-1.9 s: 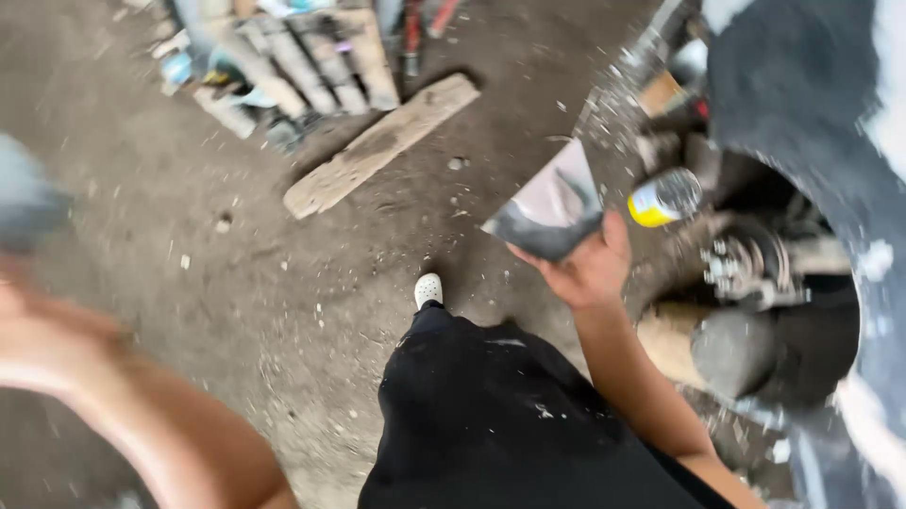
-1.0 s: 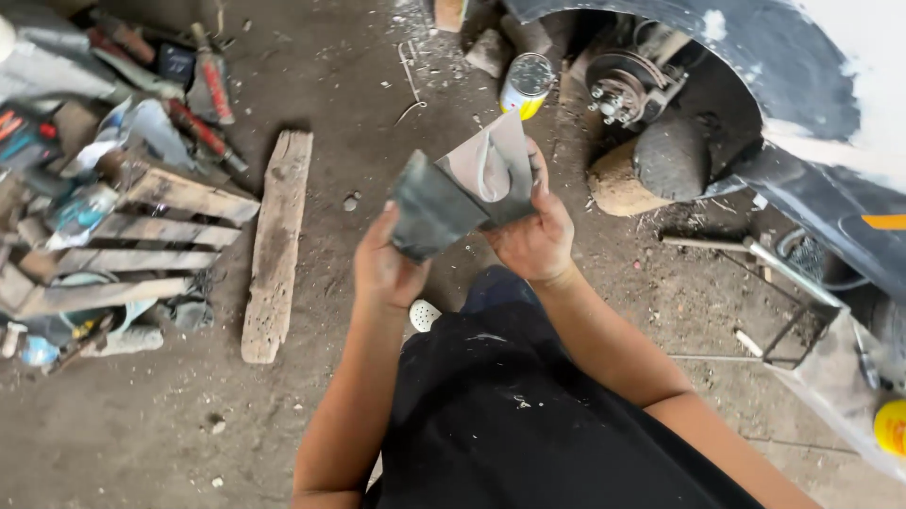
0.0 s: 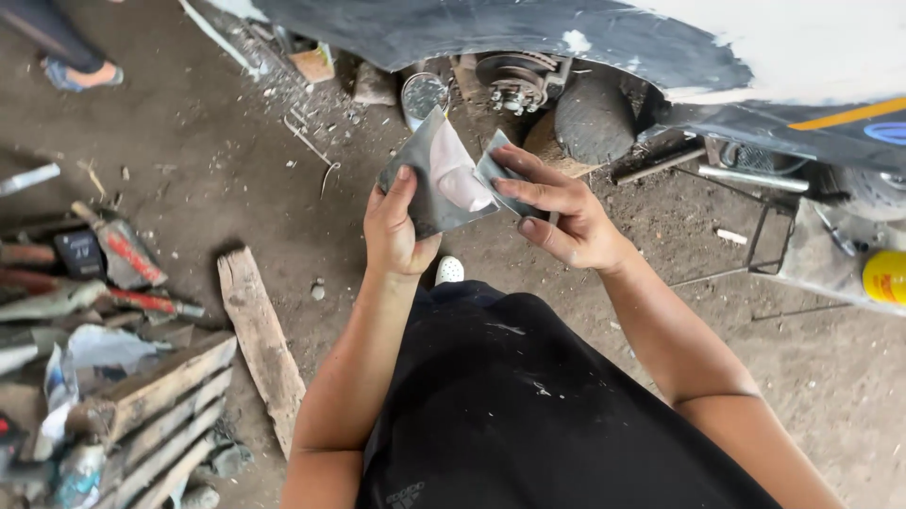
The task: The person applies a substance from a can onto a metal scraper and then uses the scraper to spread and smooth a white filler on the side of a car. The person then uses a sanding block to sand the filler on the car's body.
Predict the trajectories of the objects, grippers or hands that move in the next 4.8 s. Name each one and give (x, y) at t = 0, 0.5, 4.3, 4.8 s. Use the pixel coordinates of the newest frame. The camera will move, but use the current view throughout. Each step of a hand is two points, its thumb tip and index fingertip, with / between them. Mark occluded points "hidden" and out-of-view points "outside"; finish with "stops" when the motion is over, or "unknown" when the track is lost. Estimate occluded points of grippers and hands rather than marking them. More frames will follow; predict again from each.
metal scraper with a mound of filler: (436, 175) (478, 69) (543, 50) (540, 46)
wide metal filler scraper: (510, 175) (550, 119) outside outside
left hand: (402, 168)/(412, 156) (454, 55)/(466, 49) (522, 8)/(544, 18) (524, 4)/(548, 17)
right hand: (525, 232)/(499, 190) (522, 178)/(513, 129) outside outside

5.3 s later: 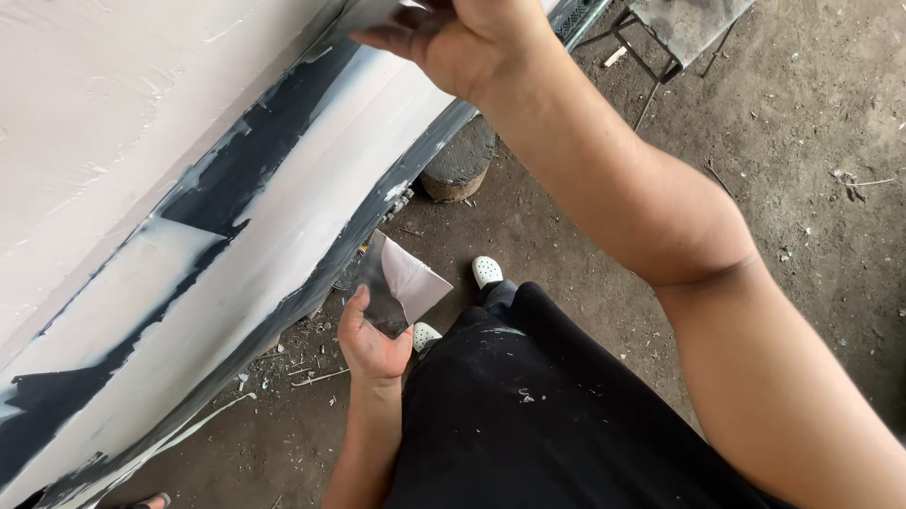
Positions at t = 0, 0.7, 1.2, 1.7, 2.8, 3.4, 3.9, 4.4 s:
metal scraper with a mound of filler: (398, 284) (380, 295) (370, 242) (319, 270) (373, 337) (399, 314) (462, 265) (495, 252)
wide metal filler scraper: (365, 14) (401, 138) (424, 218) (431, 213) (360, 242) (406, 228) (487, 182) (518, 171)
thin pale strip of debris: hidden hidden hidden hidden hidden (548, 140) (617, 137) hidden
left hand: (359, 291)/(374, 267) (331, 306)/(347, 282) (323, 249)/(333, 219) (258, 289)/(268, 244) (320, 337)/(333, 305) (352, 303)/(370, 282) (422, 243)/(440, 227) (458, 229)/(479, 214)

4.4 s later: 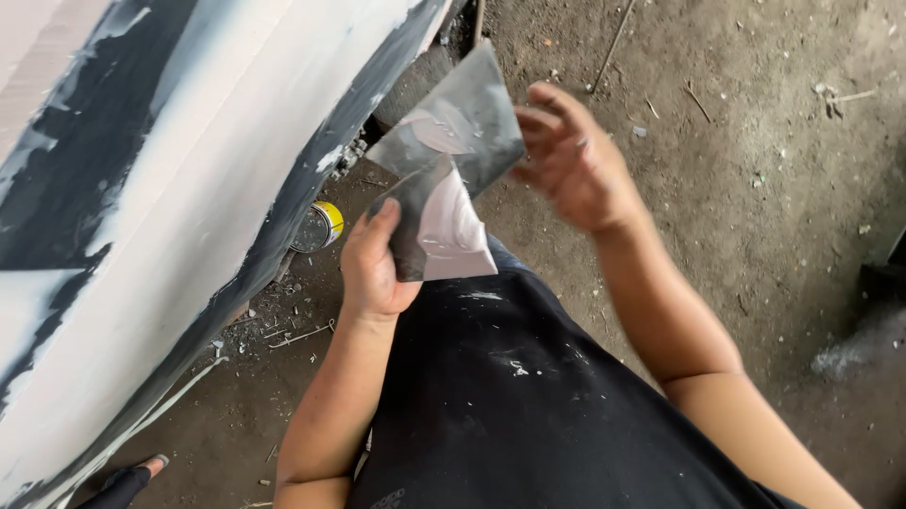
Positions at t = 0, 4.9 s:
metal scraper with a mound of filler: (436, 226) (228, 367)
wide metal filler scraper: (456, 127) (332, 121)
left hand: (388, 204)/(415, 181) (173, 395)/(168, 350)
right hand: (579, 138)/(542, 83) (398, 119)/(369, 94)

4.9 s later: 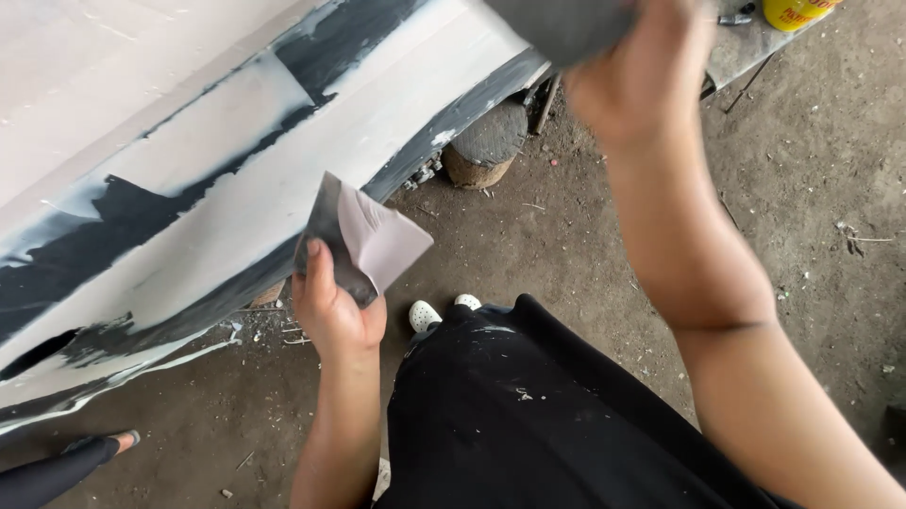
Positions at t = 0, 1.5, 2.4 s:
metal scraper with a mound of filler: (361, 240) (420, 244) (166, 290)
wide metal filler scraper: (559, 25) (481, 244) (335, 97)
left hand: (318, 244)/(321, 212) (388, 246)/(394, 217) (84, 307)/(109, 259)
right hand: (612, 25)/(592, 11) (516, 282)/(474, 249) (376, 69)/(359, 52)

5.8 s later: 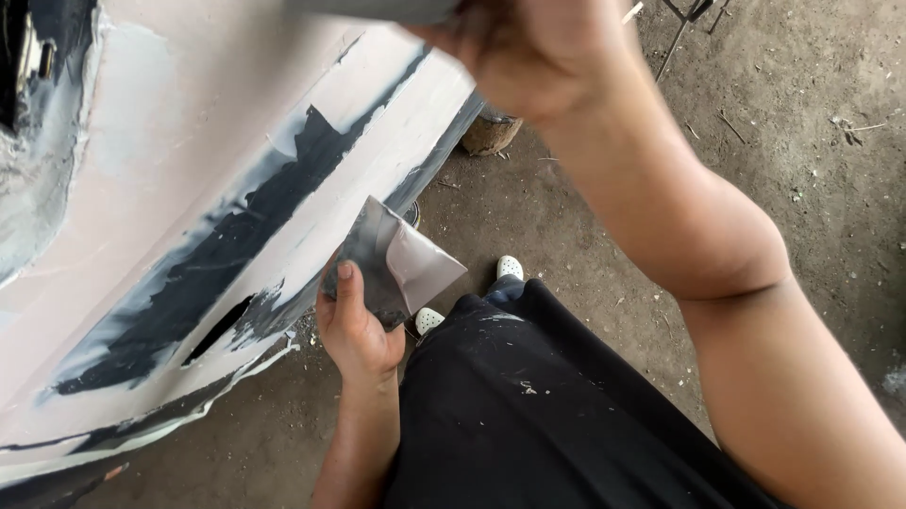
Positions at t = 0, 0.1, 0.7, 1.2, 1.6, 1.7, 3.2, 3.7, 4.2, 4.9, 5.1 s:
metal scraper with a mound of filler: (396, 263) (399, 263) (395, 278) (451, 265) (493, 269) (492, 271) (285, 337) (284, 345) (282, 350) (269, 369) (300, 357)
wide metal filler scraper: hidden hidden hidden (560, 188) (585, 238) (599, 230) hidden (321, 111) (349, 151) (300, 253) (332, 409)
left hand: (345, 266)/(346, 240) (349, 267)/(348, 238) (346, 282)/(345, 255) (401, 282)/(404, 250) (453, 285)/(443, 247) (455, 287)/(445, 248) (211, 339)/(234, 294) (209, 343)/(234, 299) (212, 348)/(238, 306) (195, 368)/(214, 322) (225, 370)/(248, 319)

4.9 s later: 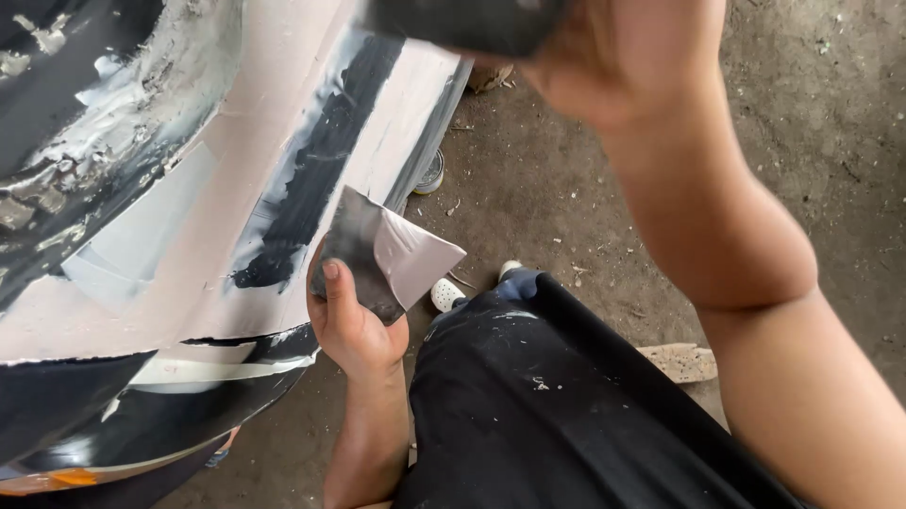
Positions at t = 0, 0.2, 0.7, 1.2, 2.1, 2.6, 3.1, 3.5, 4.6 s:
metal scraper with a mound of filler: (389, 254) (416, 234) (495, 234) (465, 218) (211, 377) (303, 376) (306, 379) (312, 393) (335, 376)
wide metal filler scraper: (460, 23) (479, 226) (533, 168) (547, 228) (438, 205) (390, 180) (342, 155) (286, 131) hidden
left hand: (333, 259)/(332, 225) (361, 251)/(361, 213) (465, 234)/(456, 206) (447, 244)/(441, 210) (147, 434)/(126, 361) (234, 382)/(259, 332) (238, 382)/(272, 334) (250, 389)/(279, 344) (280, 371)/(300, 332)
right hand: outside/(500, 23) (515, 249)/(460, 203) (546, 227)/(525, 197) (560, 278)/(548, 275) (466, 227)/(434, 161) unknown

